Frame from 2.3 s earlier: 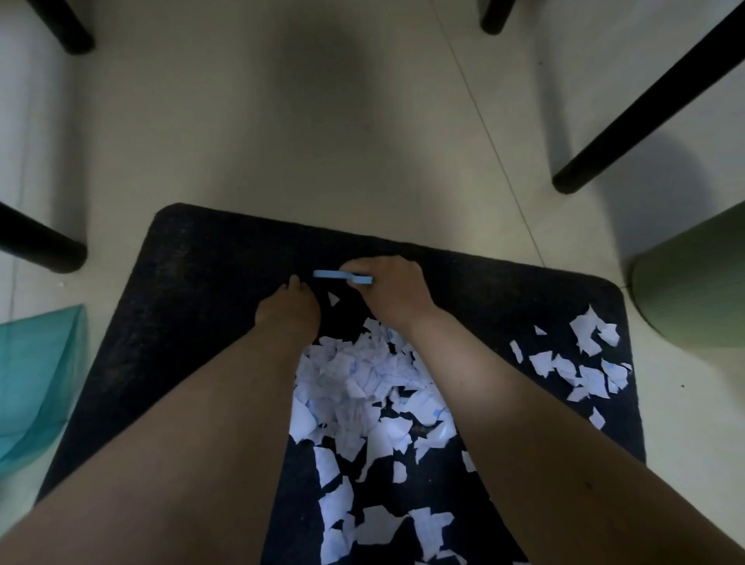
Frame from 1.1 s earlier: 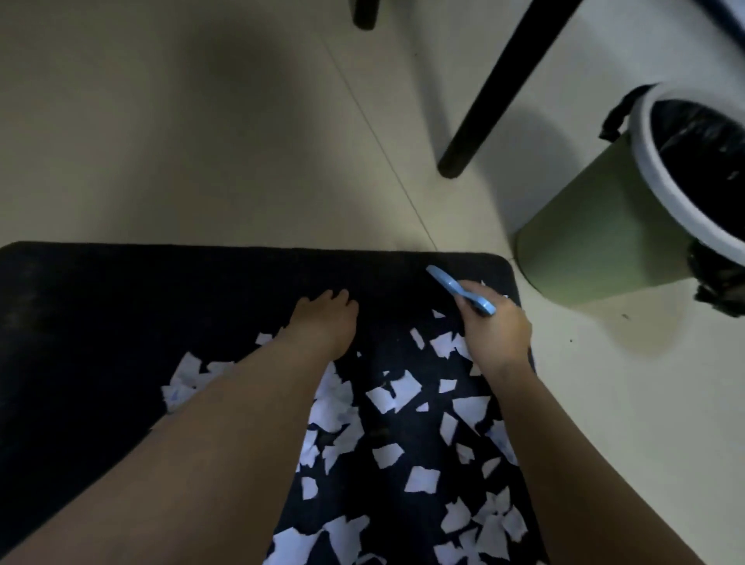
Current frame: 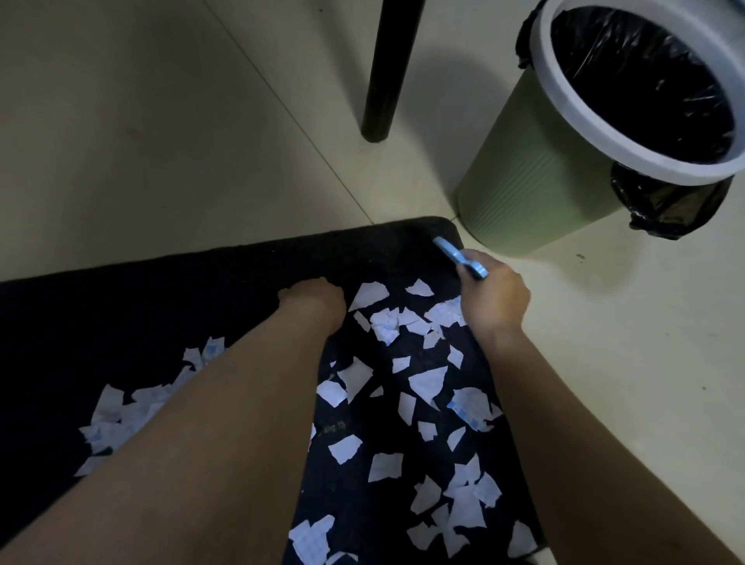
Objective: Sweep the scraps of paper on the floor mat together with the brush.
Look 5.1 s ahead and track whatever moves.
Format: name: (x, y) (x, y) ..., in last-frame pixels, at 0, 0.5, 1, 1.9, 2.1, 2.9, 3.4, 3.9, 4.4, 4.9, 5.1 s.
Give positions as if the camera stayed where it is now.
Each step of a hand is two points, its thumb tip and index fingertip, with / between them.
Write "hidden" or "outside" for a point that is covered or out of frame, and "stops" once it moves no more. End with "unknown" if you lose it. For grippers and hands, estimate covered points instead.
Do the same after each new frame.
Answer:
small blue hand brush: (462, 260) (430, 287) (384, 326) (386, 318) (326, 356) (313, 312) (284, 346) (307, 384) (500, 375) (432, 391) (491, 388)
pile of white paper scraps: (157, 408) (157, 408) (292, 406) (273, 412) (272, 416) (236, 425) (224, 436) (242, 450) (180, 428) stops
left hand: (316, 323)/(332, 295) (301, 321)/(326, 286) (294, 339)/(311, 294) (258, 346)/(273, 284) (258, 345)/(266, 285) (233, 353)/(235, 294) (227, 349)/(233, 294) (251, 355)/(260, 301) (340, 380)/(361, 342) (334, 385)/(352, 347) (336, 386)/(355, 345)
right hand: (466, 261)/(455, 251) (431, 287)/(421, 274) (387, 323)/(381, 313) (393, 323)/(384, 309) (325, 359)/(319, 345) (313, 313)/(307, 301) (283, 345)/(274, 331) (312, 386)/(301, 370) (511, 385)/(501, 366) (438, 392)/(431, 377) (495, 393)/(487, 374)

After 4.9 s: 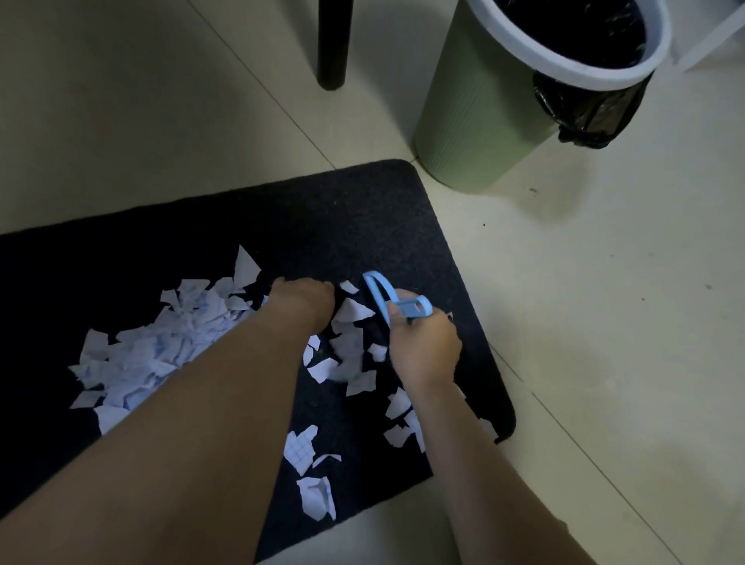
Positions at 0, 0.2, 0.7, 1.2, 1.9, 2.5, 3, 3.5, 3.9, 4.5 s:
small blue hand brush: (393, 303) (446, 297) (368, 298) (309, 300) (396, 298) (451, 316) (449, 333) (426, 343) (461, 395) (414, 380)
pile of white paper scraps: (163, 344) (163, 344) (163, 344) (173, 325) (186, 354) stops
left hand: (307, 314)/(323, 283) (309, 315)/(326, 281) (292, 298)/(302, 267) (279, 278)/(277, 254) (288, 304)/(299, 275) (357, 330)/(365, 291) (343, 339)/(356, 296) (340, 340)/(346, 297) (335, 373)/(350, 327) (319, 356)/(317, 331)
right hand: (397, 302)/(392, 292) (449, 299)/(443, 287) (371, 301)/(367, 288) (310, 302)/(305, 294) (396, 299)/(394, 287) (456, 322)/(444, 316) (452, 342)/(449, 327) (427, 347)/(427, 331) (461, 410)/(460, 393) (413, 390)/(414, 381)

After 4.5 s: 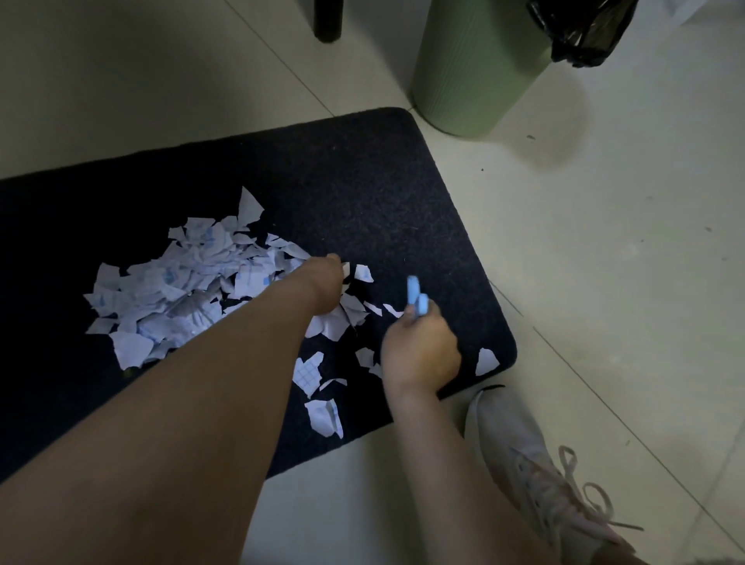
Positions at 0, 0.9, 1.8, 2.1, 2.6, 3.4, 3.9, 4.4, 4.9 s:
small blue hand brush: (416, 298) (507, 323) (531, 339) (461, 343) (407, 340) (418, 301) (378, 295) (243, 379) (221, 397)
pile of white paper scraps: (192, 285) (192, 285) (192, 285) (192, 285) (192, 285) (192, 285) (192, 285) (192, 285) (213, 299)
left hand: (323, 285)/(320, 266) (351, 323)/(380, 284) (370, 315)/(357, 318) (355, 339)/(353, 308) (358, 340)/(361, 307) (296, 322)/(315, 304) (240, 339)/(257, 324) (169, 407)/(166, 376) (146, 449)/(152, 443)
right hand: (414, 305)/(416, 302) (516, 333)/(506, 329) (539, 345)/(517, 357) (472, 338)/(464, 329) (407, 344)/(402, 343) (420, 305)/(416, 318) (379, 296)/(378, 311) (232, 364)/(252, 378) (212, 384)/(240, 398)

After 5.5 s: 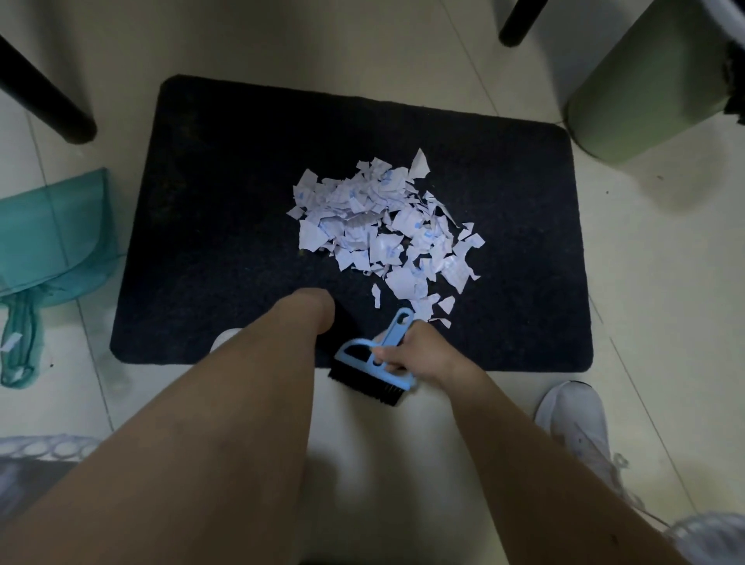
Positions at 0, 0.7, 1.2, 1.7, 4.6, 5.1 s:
small blue hand brush: (375, 361) (382, 358) (393, 303) (413, 268) (482, 211) (460, 205)
pile of white paper scraps: (382, 227) (382, 227) (380, 224) (375, 214) (367, 215) (367, 215)
left hand: (313, 321)/(309, 312) (323, 318)/(325, 302) unknown
right hand: (374, 353)/(375, 355) (377, 353)/(382, 349) (389, 294)/(393, 298) (414, 263)/(412, 262) (495, 193)/(491, 216) (457, 208)/(456, 219)

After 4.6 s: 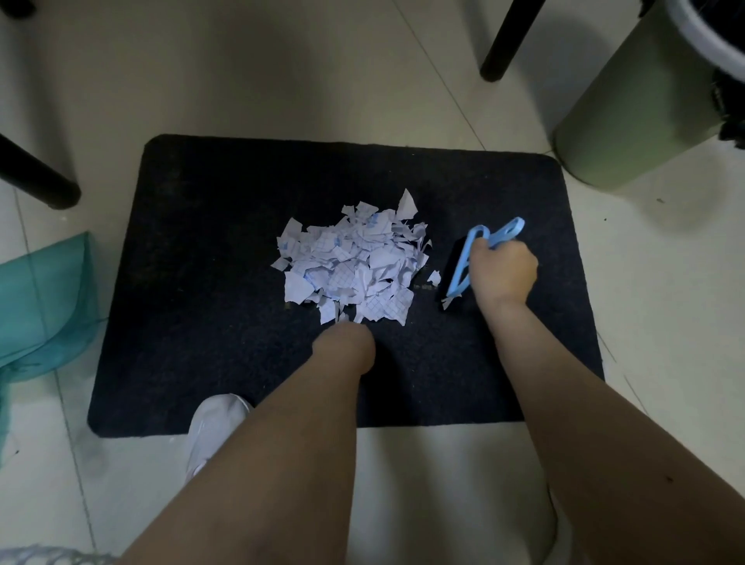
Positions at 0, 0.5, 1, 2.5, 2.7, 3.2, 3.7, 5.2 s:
small blue hand brush: (471, 256) (449, 249) (460, 228) (430, 234) (443, 209) (404, 189) (401, 177) (254, 200)
pile of white paper scraps: (355, 262) (355, 262) (355, 262) (350, 265) (351, 265) (350, 263) (334, 268) (334, 268)
left hand: (347, 357)/(345, 349) (339, 329)/(265, 291) (350, 333)/(271, 291) (356, 329)/(271, 290) (355, 329)/(271, 289) (355, 333)/(273, 291) (353, 333)/(274, 290) (104, 180)/(122, 187)
right hand: (483, 236)/(480, 263) (446, 253)/(446, 262) (464, 222)/(460, 241) (431, 236)/(433, 245) (444, 208)/(446, 215) (406, 187)/(414, 188) (406, 177)/(409, 175) (252, 173)/(269, 218)

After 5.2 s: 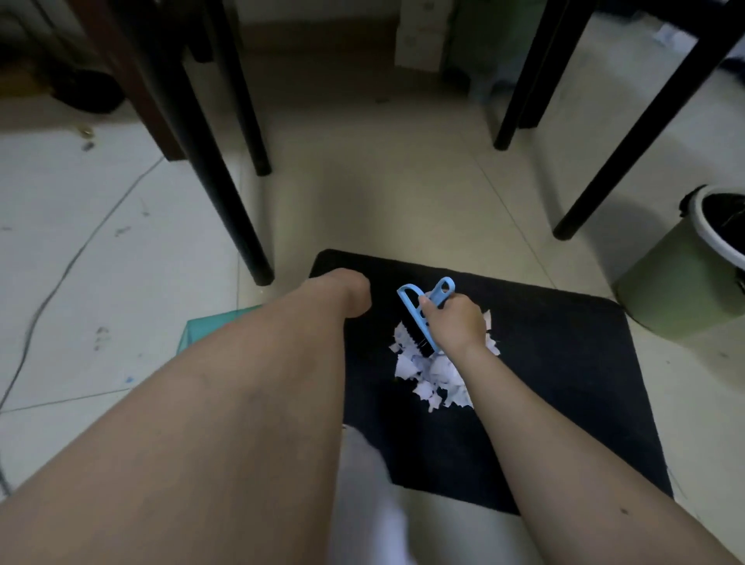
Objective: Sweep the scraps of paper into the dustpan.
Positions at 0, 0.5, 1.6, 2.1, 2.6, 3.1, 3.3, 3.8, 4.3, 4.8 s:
small blue hand brush: (424, 308) (339, 322) (375, 313) (423, 300) (446, 316) (424, 324) (399, 326) (412, 305) (373, 333) (371, 333)
translucent teal dustpan: (209, 327) (226, 346) (308, 348) (334, 365) (338, 373) stops
pile of white paper scraps: (436, 370) (436, 370) (436, 370) (436, 370) (436, 370) (435, 356) (433, 354) (403, 359) (411, 358) (416, 358)
left hand: (353, 287)/(349, 289) (244, 362)/(237, 359) (251, 376)/(252, 340) (277, 371)/(278, 335) (277, 370)/(292, 336) stops
right hand: (425, 294)/(431, 319) (334, 310)/(342, 322) (374, 305)/(380, 325) (422, 290)/(429, 308) (446, 313)/(454, 324) (424, 322)/(429, 336) (400, 324)/(405, 340) (413, 304)/(416, 310) (375, 323)/(383, 343) (372, 332)/(374, 343)

